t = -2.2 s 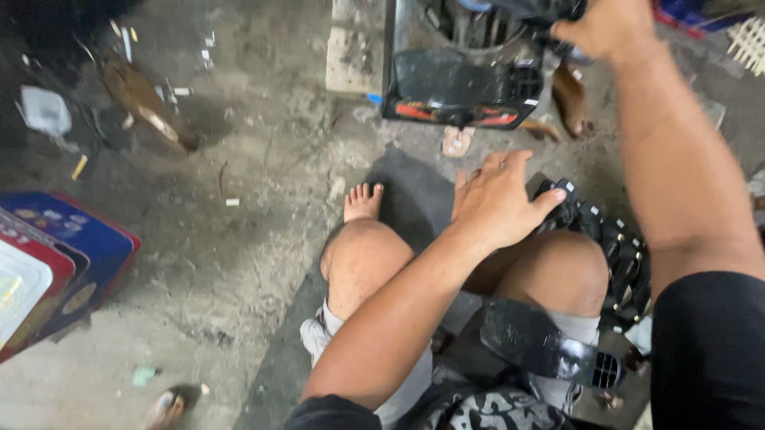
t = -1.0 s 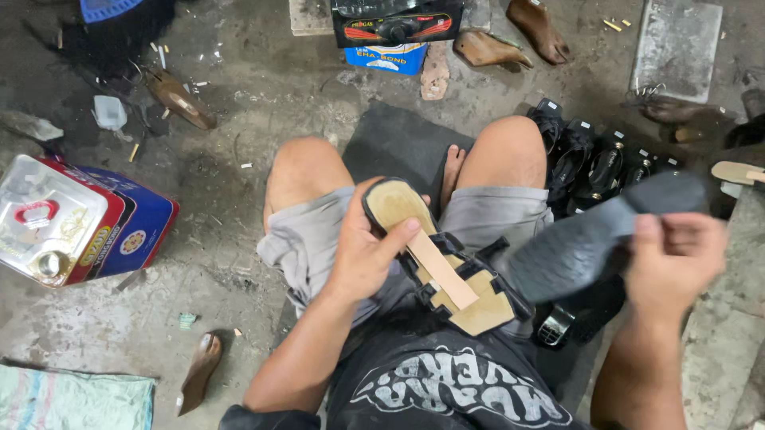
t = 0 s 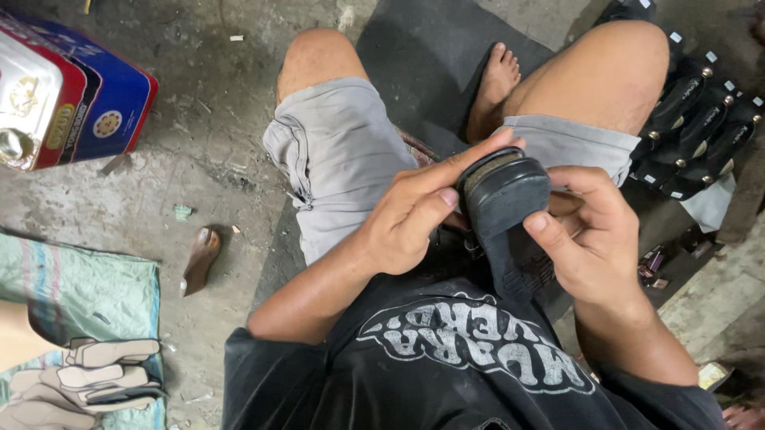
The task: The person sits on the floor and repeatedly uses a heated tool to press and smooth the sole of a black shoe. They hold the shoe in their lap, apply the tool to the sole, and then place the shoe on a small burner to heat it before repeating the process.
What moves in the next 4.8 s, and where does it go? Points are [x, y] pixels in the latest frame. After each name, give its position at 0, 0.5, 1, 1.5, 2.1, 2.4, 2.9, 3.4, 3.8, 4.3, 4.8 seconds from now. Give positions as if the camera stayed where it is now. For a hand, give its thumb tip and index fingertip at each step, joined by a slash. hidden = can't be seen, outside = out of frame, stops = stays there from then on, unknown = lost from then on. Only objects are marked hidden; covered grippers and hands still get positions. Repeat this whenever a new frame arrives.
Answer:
black strappy sandal: [488, 191] [484, 193] [474, 197] [478, 205] [536, 133] [569, 142] [544, 159] [562, 148] [555, 168] [562, 188] [546, 174]
black rubber outsole: [508, 227] [503, 222] [499, 218] [499, 220] [526, 164] [587, 170] [556, 186] [573, 178] [562, 195] [584, 200] [560, 189]
left hand: [448, 193]/[497, 137] [453, 196]/[496, 146] [490, 219]/[493, 154] [491, 227]/[498, 162] [397, 172]/[377, 101] [484, 252]/[470, 138] [505, 244]/[496, 155] [509, 239]/[509, 150] [523, 186]/[527, 118] [555, 214]/[573, 170] [530, 175]/[533, 144]
right hand: [533, 218]/[544, 182] [528, 218]/[538, 179] [513, 233]/[523, 188] [512, 236]/[512, 188] [597, 187]/[608, 174] [641, 129]/[657, 122] [600, 149]/[638, 142] [603, 146]/[646, 122] [601, 168]/[610, 150] [582, 215]/[603, 191] [582, 186]/[592, 167]

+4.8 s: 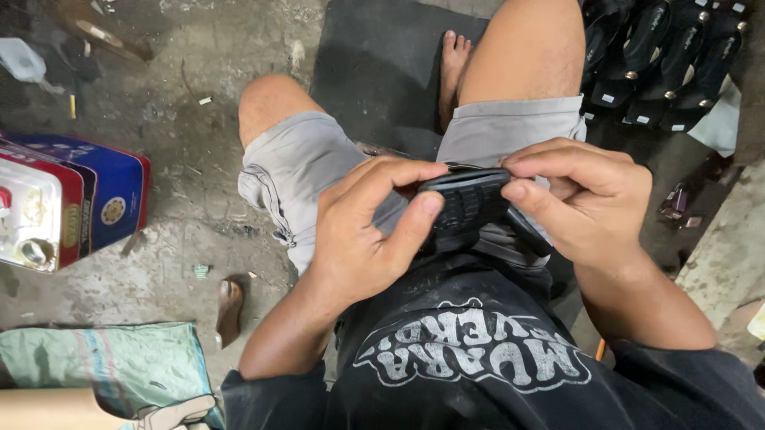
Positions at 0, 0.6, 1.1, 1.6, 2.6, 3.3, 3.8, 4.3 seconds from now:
black strappy sandal: [466, 185] [440, 174] [461, 166] [464, 163] [472, 154] [461, 156] [509, 171] [522, 200]
black rubber outsole: [466, 205] [447, 145] [458, 150] [460, 150] [470, 141] [458, 143] [510, 159] [528, 187]
left hand: [440, 195]/[436, 166] [333, 128]/[323, 105] [492, 180]/[493, 144] [503, 168]/[507, 153] [501, 160]/[506, 140] [482, 157]/[484, 144] [522, 182]/[528, 166] [529, 269]/[517, 216]
right hand: [512, 185]/[519, 164] [534, 241]/[539, 161] [518, 170]/[533, 140] [505, 168]/[522, 139] [548, 171]/[557, 146] [554, 171]/[553, 141] [628, 203]/[629, 172] [548, 278]/[559, 215]

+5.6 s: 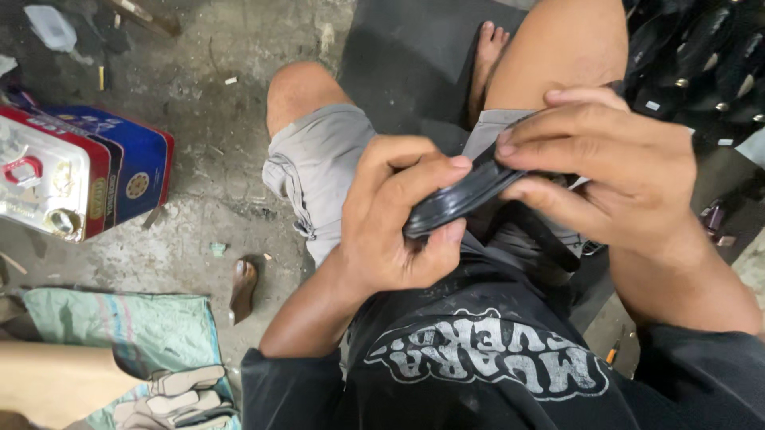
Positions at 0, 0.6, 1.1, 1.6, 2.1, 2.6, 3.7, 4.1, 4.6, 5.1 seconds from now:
black strappy sandal: [508, 173] [481, 185] [488, 188] [508, 148] [447, 92] [445, 155] outside [399, 37] [426, 217] [431, 231]
black rubber outsole: [508, 161] [480, 170] [484, 173] [496, 135] [453, 161] [429, 175] [410, 74] [400, 21] [441, 221] [448, 231]
black-handled hammer: [544, 236] [544, 236] [544, 236] [544, 236] [544, 236] [544, 236] [544, 236] [544, 236] [539, 224] [527, 279]
left hand: [469, 216]/[450, 163] [469, 228]/[448, 197] [424, 249]/[457, 214] [395, 193]/[392, 152] [425, 162]/[416, 112] [409, 139]/[424, 130] [361, 131]/[347, 101] [347, 78]/outside [441, 217]/[394, 124] [442, 278]/[427, 159]
right hand: [505, 189]/[516, 148] [480, 225]/[496, 193] [472, 255]/[507, 210] [545, 256]/[560, 218] [495, 152]/[484, 132] [502, 165]/[498, 151] outside [467, 138]/[490, 89] [531, 237]/[524, 191] [491, 287]/[486, 272]

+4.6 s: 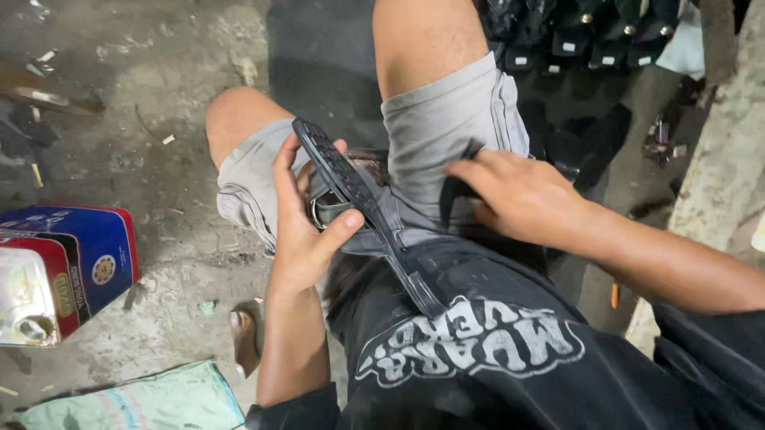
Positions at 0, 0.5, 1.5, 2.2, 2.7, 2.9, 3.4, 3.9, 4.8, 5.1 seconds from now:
black strappy sandal: [353, 215] [360, 228] [358, 241] [350, 242] [340, 246] [338, 246] [342, 239] [344, 205] [356, 203] [354, 201]
black rubber outsole: [368, 215] [376, 223] [373, 232] [363, 234] [355, 241] [354, 240] [359, 234] [359, 198] [370, 196] [369, 196]
black-handled hammer: [478, 191] [469, 249] [458, 228] [441, 229] [442, 227] [449, 226] [460, 202] [449, 173] [466, 203] [461, 213]
left hand: [364, 211]/[294, 132] [389, 271]/[329, 157] [384, 250]/[338, 193] [371, 280]/[310, 171] [366, 263]/[294, 162] [365, 264]/[299, 165] [356, 245]/[299, 161] [358, 214]/[326, 145] [390, 243]/[350, 158] [383, 231]/[342, 154]
right hand: [475, 206]/[453, 162] [439, 266]/[430, 253] [420, 260]/[409, 252] [403, 250]/[396, 241] [403, 258]/[393, 249] [408, 254]/[397, 246] [415, 235]/[400, 226] [411, 202]/[403, 188] [423, 221]/[416, 212] [413, 225]/[411, 213]

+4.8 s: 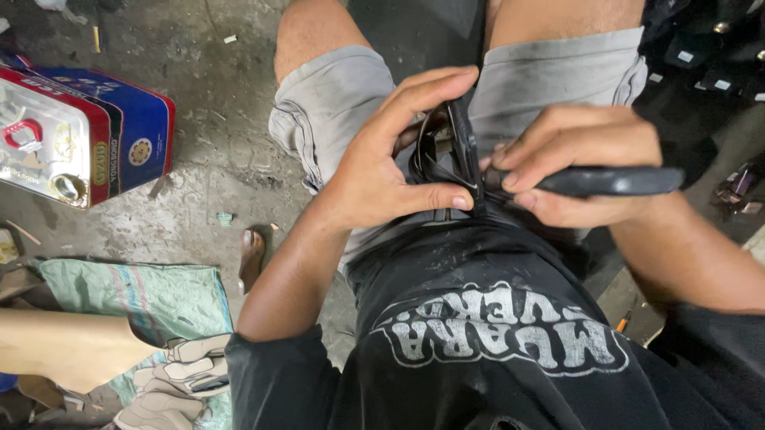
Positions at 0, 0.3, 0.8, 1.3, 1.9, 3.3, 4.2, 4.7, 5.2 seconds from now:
black strappy sandal: [448, 149] [446, 147] [456, 165] [462, 194] [440, 139] [454, 210] [458, 158] [455, 173] [457, 175]
black rubber outsole: [467, 146] [465, 145] [482, 161] [495, 192] [462, 134] [470, 212] [471, 154] [466, 159] [467, 161]
black-handled hammer: [580, 182] [571, 190] [598, 211] [640, 230] [563, 194] [573, 243] [551, 254] [571, 228] [569, 228]
left hand: [471, 204]/[461, 94] [467, 189]/[450, 88] [482, 198]/[476, 136] [498, 243]/[500, 159] [476, 190]/[458, 67] [482, 262]/[495, 173] [474, 202]/[408, 96] [479, 243]/[455, 134] [476, 249]/[463, 162]
right hand: [517, 190]/[514, 177] [506, 191]/[510, 177] [530, 212]/[530, 196] [545, 238]/[550, 225] [510, 197]/[511, 183] [523, 260]/[519, 250] [497, 244]/[519, 205] [516, 247]/[513, 233] [517, 253]/[511, 240]

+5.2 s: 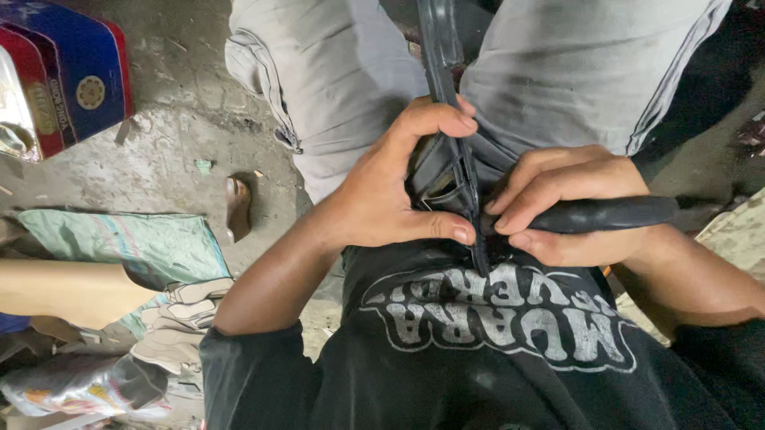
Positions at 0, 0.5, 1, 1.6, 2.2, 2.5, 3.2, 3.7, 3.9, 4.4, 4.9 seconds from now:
black strappy sandal: [448, 149] [454, 154] [455, 151] [459, 159] [476, 164] [487, 164] [479, 176] [418, 101] [420, 71] [522, 93] outside
black rubber outsole: [461, 131] [466, 136] [471, 133] [479, 135] [504, 146] [517, 146] [513, 155] [408, 57] [443, 96] [447, 50] outside
black-handled hammer: [580, 216] [584, 219] [605, 204] [599, 207] [614, 219] [626, 226] [630, 218] [544, 172] [541, 173] [565, 176] [591, 178]
left hand: [468, 237]/[456, 133] [471, 225]/[467, 140] [439, 162]/[412, 21] [474, 208]/[438, 56] [477, 216]/[484, 93] [478, 217]/[492, 68] [474, 223]/[483, 87] [478, 118]/outside [465, 92]/[512, 21] [642, 177]/outside outside
right hand: [515, 242]/[510, 229] [516, 233]/[515, 220] [550, 226]/[547, 214] [541, 231]/[540, 215] [540, 241]/[541, 225] [547, 247]/[544, 230] [545, 237]/[538, 219] [561, 171]/[546, 134] [558, 160]/[554, 133] [516, 183]/[565, 142] outside

